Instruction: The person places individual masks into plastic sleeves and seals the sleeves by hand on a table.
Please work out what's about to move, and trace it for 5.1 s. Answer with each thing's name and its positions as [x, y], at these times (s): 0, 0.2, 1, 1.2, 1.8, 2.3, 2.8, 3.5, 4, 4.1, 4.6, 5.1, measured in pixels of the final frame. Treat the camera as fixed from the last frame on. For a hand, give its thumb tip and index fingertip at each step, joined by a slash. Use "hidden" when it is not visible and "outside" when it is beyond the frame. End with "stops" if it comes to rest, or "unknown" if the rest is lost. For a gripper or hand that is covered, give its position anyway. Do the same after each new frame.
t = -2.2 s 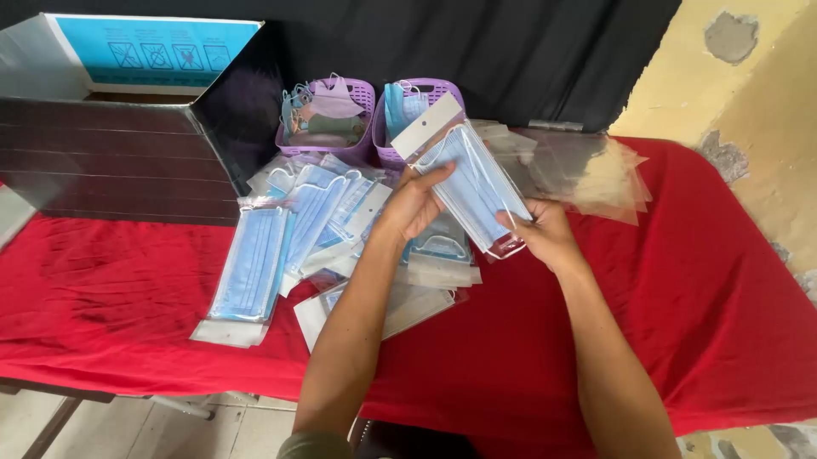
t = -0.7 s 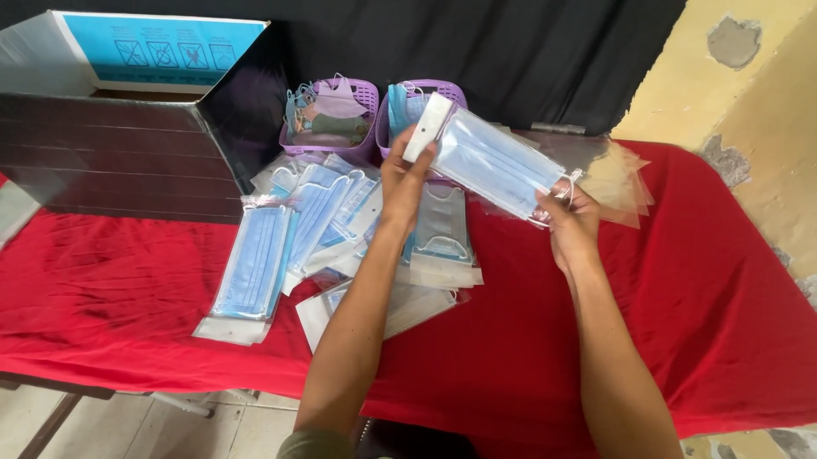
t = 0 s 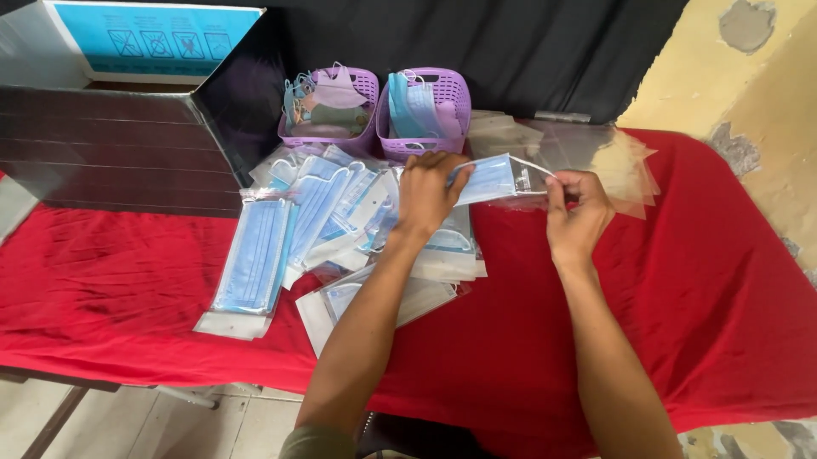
blue mask in clear sleeve: [470, 182] [478, 188] [484, 194] [486, 193] [487, 194] [488, 182] [493, 192] [485, 157] [449, 215] stops
left hand: [471, 168]/[470, 165] [481, 175]/[478, 171] [490, 181]/[486, 180] [491, 181]/[492, 177] [495, 183]/[496, 181] [491, 170]/[488, 171] [501, 180]/[498, 181] [456, 141]/[451, 142] [409, 136]/[418, 120] [407, 137]/[420, 124] [407, 139]/[414, 131] [457, 170]/[455, 159]
right hand: [552, 178]/[557, 176] [533, 183]/[536, 182] [510, 207]/[505, 197] [509, 198]/[501, 182] [509, 205]/[504, 192] [537, 184]/[547, 169] [517, 191]/[518, 191] [491, 194]/[491, 176] [481, 223]/[491, 226] [487, 234]/[494, 243] [488, 227]/[487, 231] [487, 226]/[486, 232]

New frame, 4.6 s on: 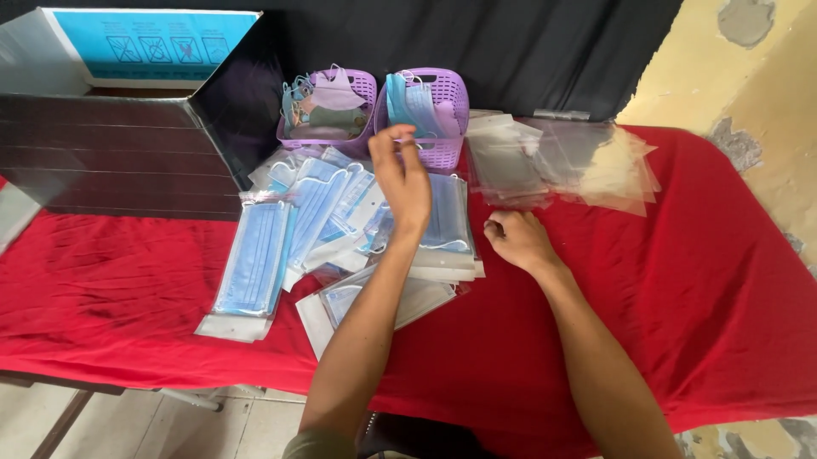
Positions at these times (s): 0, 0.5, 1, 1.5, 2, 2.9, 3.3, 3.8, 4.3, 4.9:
pale blue face mask: [398, 102] [398, 102] [398, 102] [411, 83] [435, 67] [491, 184] [474, 192] [439, 223] [444, 237] [443, 243]
left hand: [405, 139]/[413, 131] [456, 169]/[454, 158] [420, 106]/[422, 109] [424, 101]/[406, 125] [426, 91]/[429, 75] [478, 199]/[477, 153] [461, 164]/[461, 179] [443, 195]/[440, 198] [442, 197]/[437, 182] [444, 194]/[444, 181]
right hand: [489, 225]/[487, 230] [488, 225]/[486, 231] [484, 225]/[485, 233] [478, 226]/[482, 234] [493, 212]/[488, 206] [505, 190]/[499, 198] [483, 202]/[479, 201] [522, 205]/[526, 182] [505, 202]/[506, 187] [547, 190]/[542, 159]

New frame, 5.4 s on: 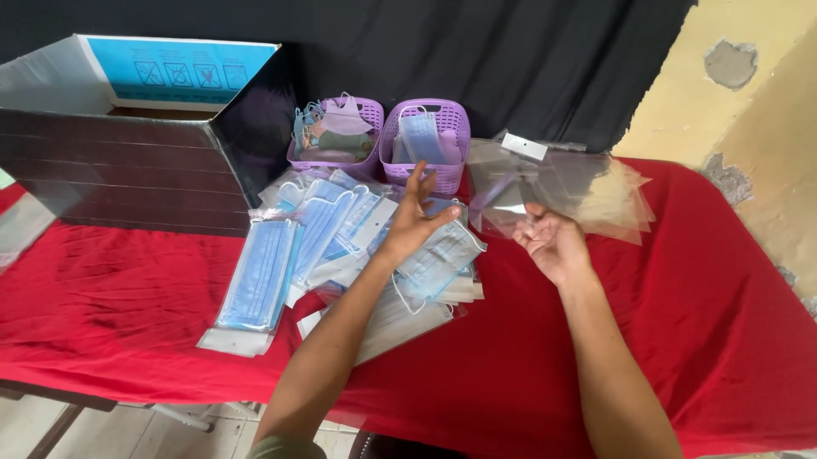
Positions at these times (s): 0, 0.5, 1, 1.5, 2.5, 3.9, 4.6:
pale blue face mask: [439, 261] [439, 261] [439, 261] [439, 261] [439, 261] [439, 261] [459, 258]
clear plastic sleeve with white header: [500, 204] [474, 246] [463, 193] [461, 184] [443, 202] [403, 187] [374, 163]
left hand: [463, 210]/[423, 159] [482, 239]/[485, 200] [440, 187]/[422, 163] [425, 177]/[400, 155] [467, 202]/[458, 200] [416, 168]/[406, 158] [387, 154]/[362, 138]
right hand: [536, 230]/[530, 207] [512, 230]/[506, 223] [544, 203]/[510, 197] [513, 214]/[512, 213] [504, 210]/[505, 207] [461, 250]/[442, 230] [472, 242]/[472, 241]

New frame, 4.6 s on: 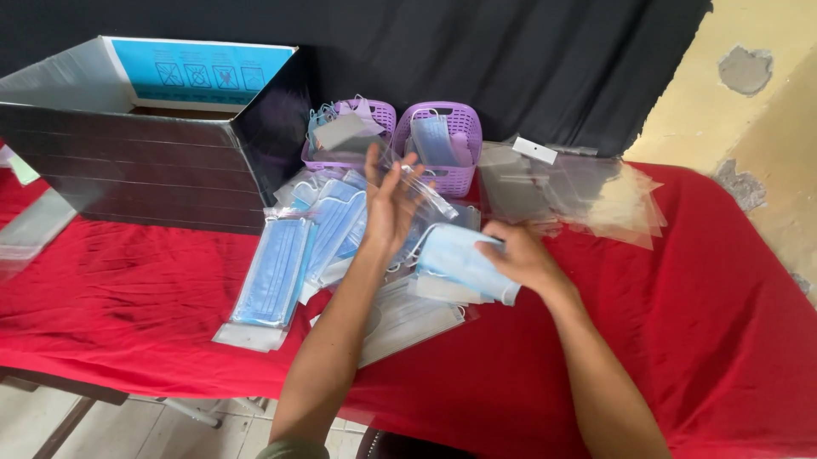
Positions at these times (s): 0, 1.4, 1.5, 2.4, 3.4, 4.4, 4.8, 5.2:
pale blue face mask: [468, 263] [472, 247] [471, 249] [468, 251] [464, 258] [468, 248] [462, 251] [466, 238]
clear plastic sleeve with white header: [386, 168] [418, 187] [417, 185] [421, 185] [441, 203] [429, 184] [442, 201] [455, 214]
left hand: [399, 160]/[374, 143] [383, 170]/[389, 157] [379, 167]/[387, 153] [399, 167]/[412, 152] [420, 175]/[453, 155] [421, 175]/[417, 142] [419, 174]/[432, 153] [446, 207]/[440, 154]
right hand: [480, 248]/[480, 246] [489, 230]/[484, 231] [487, 232]/[483, 233] [484, 237]/[482, 242] [470, 237]/[466, 242] [488, 232]/[494, 254] [483, 239]/[492, 256] [480, 239]/[489, 256]

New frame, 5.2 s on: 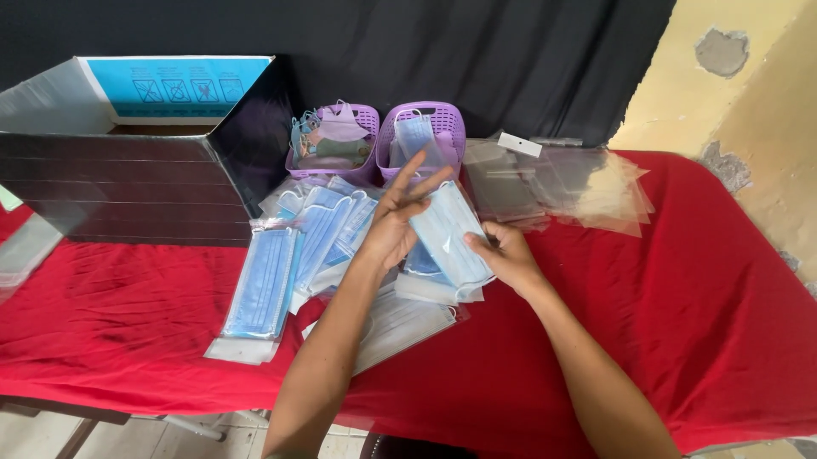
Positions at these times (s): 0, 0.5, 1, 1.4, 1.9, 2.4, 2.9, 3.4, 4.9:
pale blue face mask: [452, 236] [448, 232] [450, 230] [452, 226] [455, 217] [449, 213] [449, 215] [451, 210] [459, 213]
clear plastic sleeve with white header: [438, 213] [426, 203] [436, 208] [438, 207] [446, 204] [444, 204] [443, 208] [447, 207] [455, 209]
left hand: [428, 206]/[419, 154] [414, 184]/[406, 145] [422, 194]/[417, 156] [428, 199]/[421, 157] [433, 200]/[428, 161] [431, 188]/[430, 162] [423, 187]/[425, 172] [420, 188]/[423, 175] [427, 181]/[442, 179]
right hand: [465, 236]/[475, 252] [460, 237]/[462, 246] [465, 239]/[466, 246] [460, 240]/[464, 242] [463, 233]/[466, 241] [466, 237]/[471, 248] [470, 237]/[470, 242] [480, 221]/[476, 228] [469, 235]/[474, 227]

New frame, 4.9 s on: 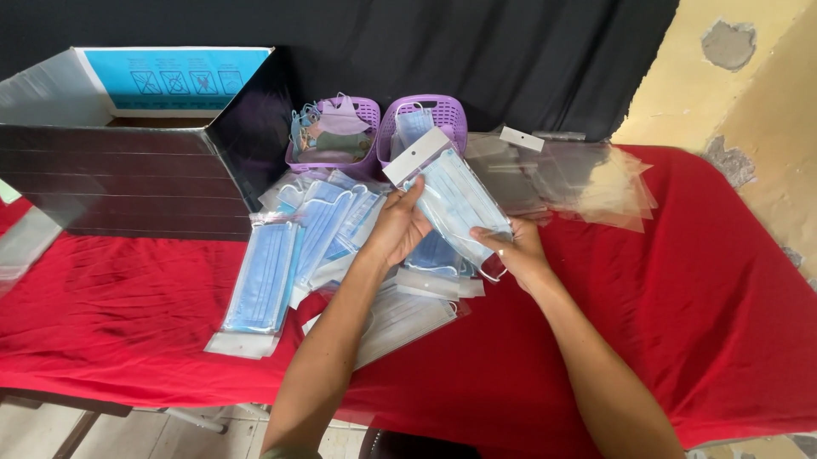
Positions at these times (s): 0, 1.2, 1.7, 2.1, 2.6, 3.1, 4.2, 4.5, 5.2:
pale blue face mask: [460, 208] [463, 202] [460, 203] [460, 200] [453, 197] [455, 214] [480, 197] [476, 191] [478, 209]
clear plastic sleeve with white header: [456, 204] [459, 198] [457, 199] [457, 196] [450, 194] [453, 214] [476, 197] [472, 191] [474, 209]
left hand: [427, 176]/[442, 173] [426, 175]/[413, 184] [416, 162]/[417, 173] [436, 178]/[435, 172] [437, 182]/[440, 171] [464, 213]/[437, 157] [485, 177]/[492, 174] [481, 178]/[489, 176] [482, 196]/[487, 191]
right hand: [470, 230]/[475, 221] [469, 225]/[476, 218] [471, 221]/[476, 217] [474, 220]/[478, 217] [477, 222]/[483, 218] [503, 213]/[507, 207] [540, 200]/[541, 195] [536, 197]/[536, 196] [517, 214]/[513, 192]

